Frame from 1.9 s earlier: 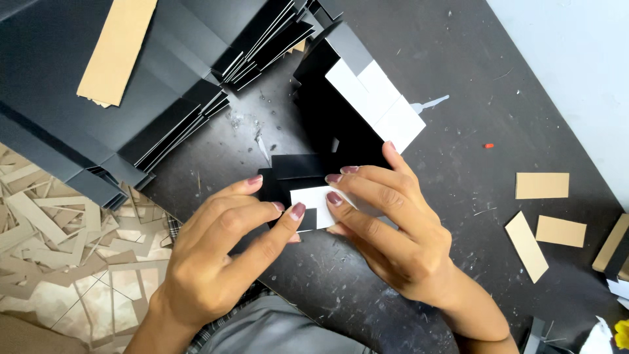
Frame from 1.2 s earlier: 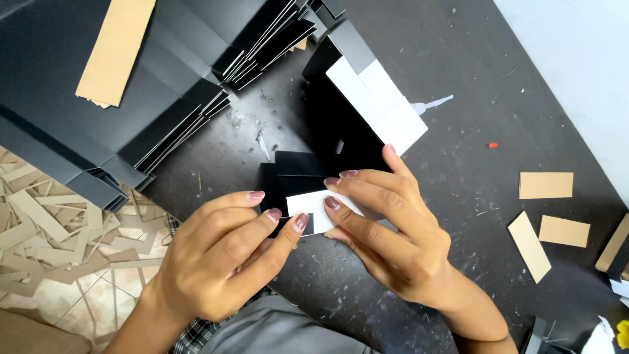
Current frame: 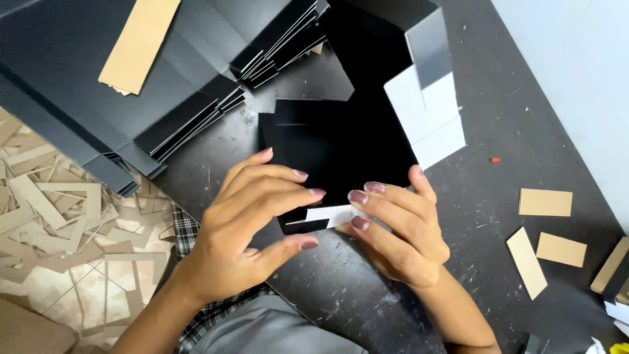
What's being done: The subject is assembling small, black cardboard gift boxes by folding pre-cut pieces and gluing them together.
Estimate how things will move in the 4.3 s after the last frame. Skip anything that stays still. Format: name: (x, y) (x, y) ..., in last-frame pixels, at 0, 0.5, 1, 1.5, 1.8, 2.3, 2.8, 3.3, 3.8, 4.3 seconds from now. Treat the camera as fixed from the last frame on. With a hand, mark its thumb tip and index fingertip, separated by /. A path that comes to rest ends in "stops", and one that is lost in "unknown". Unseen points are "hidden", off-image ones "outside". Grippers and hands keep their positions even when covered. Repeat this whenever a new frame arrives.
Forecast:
black cardboard box with white outside: (359, 138) (323, 114) (289, 107) (302, 111) (301, 108) (298, 124) (274, 168) (271, 177) (266, 180) (257, 170)
long tan cardboard strip: hidden hidden hidden hidden hidden hidden hidden outside outside (473, 6)
left hand: (319, 236)/(317, 199) (302, 203)/(305, 210) (271, 206)/(288, 206) (275, 228)/(295, 202) (243, 210)/(271, 180) (261, 221)/(281, 192) (291, 254)/(285, 217) (288, 254)/(287, 224) (278, 237)/(287, 220) (264, 241)/(277, 217)
right hand: (348, 226)/(357, 220) (360, 219)/(389, 211) (385, 142)/(395, 114) (432, 226)/(428, 195) (552, 252)/(553, 241) (527, 151)/(528, 139) outside outside outside (459, 42)/(466, 25)

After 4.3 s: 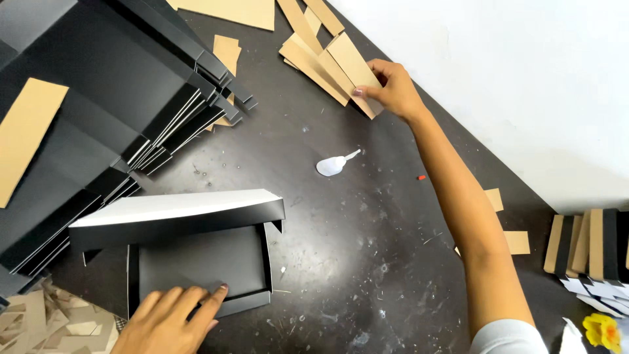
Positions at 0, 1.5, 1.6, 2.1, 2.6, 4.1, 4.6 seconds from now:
black cardboard box with white outside: (192, 248) (168, 225) (168, 223) (174, 213) (171, 246) (232, 315) (220, 318)
long tan cardboard strip: (354, 63) (331, 110) (342, 119) (459, 209) (392, 306) outside (245, 304)
medium tan cardboard strip: (352, 88) (304, 117) (319, 124) (450, 226) (436, 232) stops
left hand: (212, 321)/(221, 291) (214, 316)/(219, 301) (217, 315)/(217, 294) (237, 306)/(237, 281) outside/(185, 327) (155, 292)/(192, 284) (150, 305)/(199, 278)
right hand: (353, 92)/(355, 78) (338, 133)/(335, 104) (353, 139)/(350, 114) (462, 245)/(442, 209) (412, 313)/(373, 283) outside/(340, 343) (258, 307)/(249, 308)

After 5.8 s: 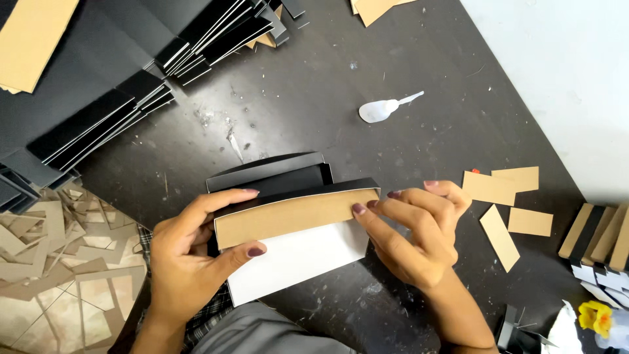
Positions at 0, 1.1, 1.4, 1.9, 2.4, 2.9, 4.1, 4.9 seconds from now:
black cardboard box with white outside: (292, 226) (297, 224) (303, 222) (310, 224) (308, 222) (309, 220) (316, 217) (319, 217)
small white glue bottle: (379, 110) (382, 108) (428, 158) (379, 219) (360, 213) (359, 213) (435, 202) (466, 201)
long tan cardboard strip: (297, 217) (304, 209) (314, 208) (327, 210) (318, 216) (319, 215) (331, 209) (334, 210)
left hand: (264, 244)/(248, 198) (269, 237)/(256, 198) (284, 234)/(267, 190) (309, 240)/(285, 195) (312, 240)/(289, 194) (313, 240)/(290, 193) (309, 235)/(286, 192) (310, 235)/(289, 190)
right hand: (367, 201)/(361, 205) (372, 119)/(384, 97) (418, 160)/(426, 138) (403, 205)/(384, 201) (382, 202)/(361, 195) (383, 205)/(364, 197) (452, 193)/(440, 191) (490, 194)/(470, 188)

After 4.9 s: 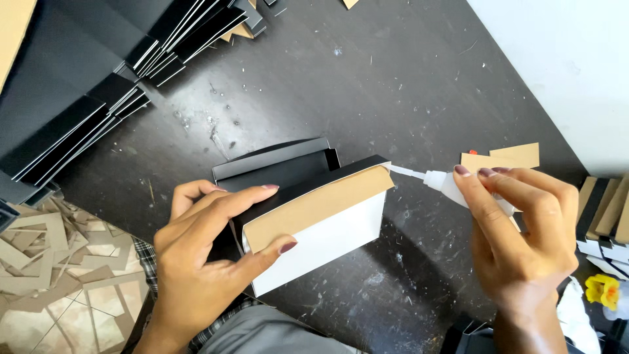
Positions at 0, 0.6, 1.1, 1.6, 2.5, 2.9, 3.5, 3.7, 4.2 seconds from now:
small white glue bottle: (457, 187) (441, 193) (398, 207) (352, 221) (444, 168) (406, 95) (393, 99) stops
long tan cardboard strip: (319, 206) (317, 203) (317, 204) (316, 203) (310, 202) (313, 210) (320, 207) (322, 212) (297, 234)
left hand: (297, 233)/(270, 189) (297, 233)/(267, 192) (300, 233)/(269, 191) (300, 236)/(269, 193) (287, 231)/(259, 190) (284, 237)/(259, 196) (286, 230)/(270, 201) (300, 232)/(284, 208) (305, 256)/(286, 210)
right hand: (484, 177)/(462, 172) (463, 180)/(448, 180) (412, 191)/(411, 193) (370, 204)/(364, 208) (442, 162)/(453, 151) (400, 101)/(411, 91) (432, 148)/(442, 125) (367, 227)/(385, 182) (328, 218)/(313, 203)

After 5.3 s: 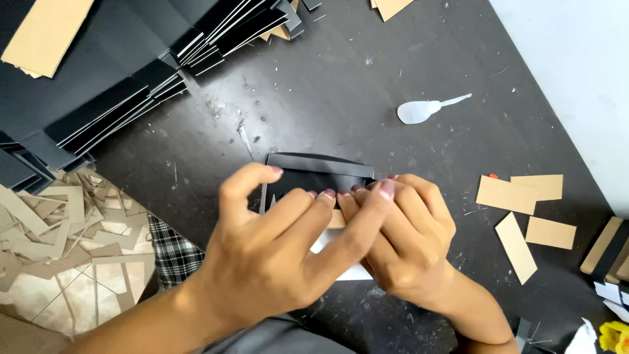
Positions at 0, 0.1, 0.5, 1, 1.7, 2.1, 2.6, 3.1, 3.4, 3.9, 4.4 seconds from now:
black cardboard box with white outside: (329, 214) (329, 213) (320, 212) (305, 216) (297, 207) (296, 208) (312, 206) (324, 215) (324, 215) (327, 215) (327, 219)
long tan cardboard strip: (336, 219) (334, 220) (345, 220) (295, 216) (260, 207) (267, 208) (302, 211) (369, 224) (359, 224) (335, 216) (331, 224)
left hand: (344, 200)/(382, 191) (332, 198)/(366, 197) (351, 194)/(387, 188) (366, 199)/(379, 199) (359, 210)/(356, 244) (370, 212)/(361, 252) (370, 204)/(363, 220) (342, 192)/(327, 248) (345, 197)/(330, 250) (293, 179)/(295, 209) (299, 190)/(293, 246)
right hand: (349, 199)/(347, 197) (363, 201)/(360, 202) (359, 206)/(353, 198) (380, 208)/(376, 209) (385, 213)/(383, 196) (392, 213)/(389, 209) (404, 203)/(393, 196) (396, 207)/(385, 196) (371, 199)/(359, 201) (385, 192)/(370, 194) (362, 203)/(343, 197)

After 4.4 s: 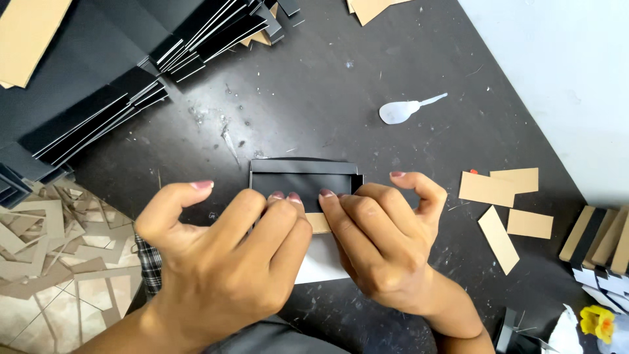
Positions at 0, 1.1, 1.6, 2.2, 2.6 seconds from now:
black cardboard box with white outside: (313, 218) (311, 230) (306, 249) (265, 134) (285, 201)
long tan cardboard strip: (316, 223) (326, 216) (281, 184) (295, 60) (296, 129)
wide tan cardboard strip: (30, 39) (30, 39) (30, 39) (50, 7) outside
left hand: (284, 191)/(279, 246) (294, 245)/(282, 216) (221, 180)/(230, 167) (46, 75)/(19, 35) (160, 38)/outside
right hand: (346, 202)/(328, 197) (310, 206)/(296, 207) (315, 187)/(327, 195) (307, 81)/(324, 105) (316, 141)/(310, 146)

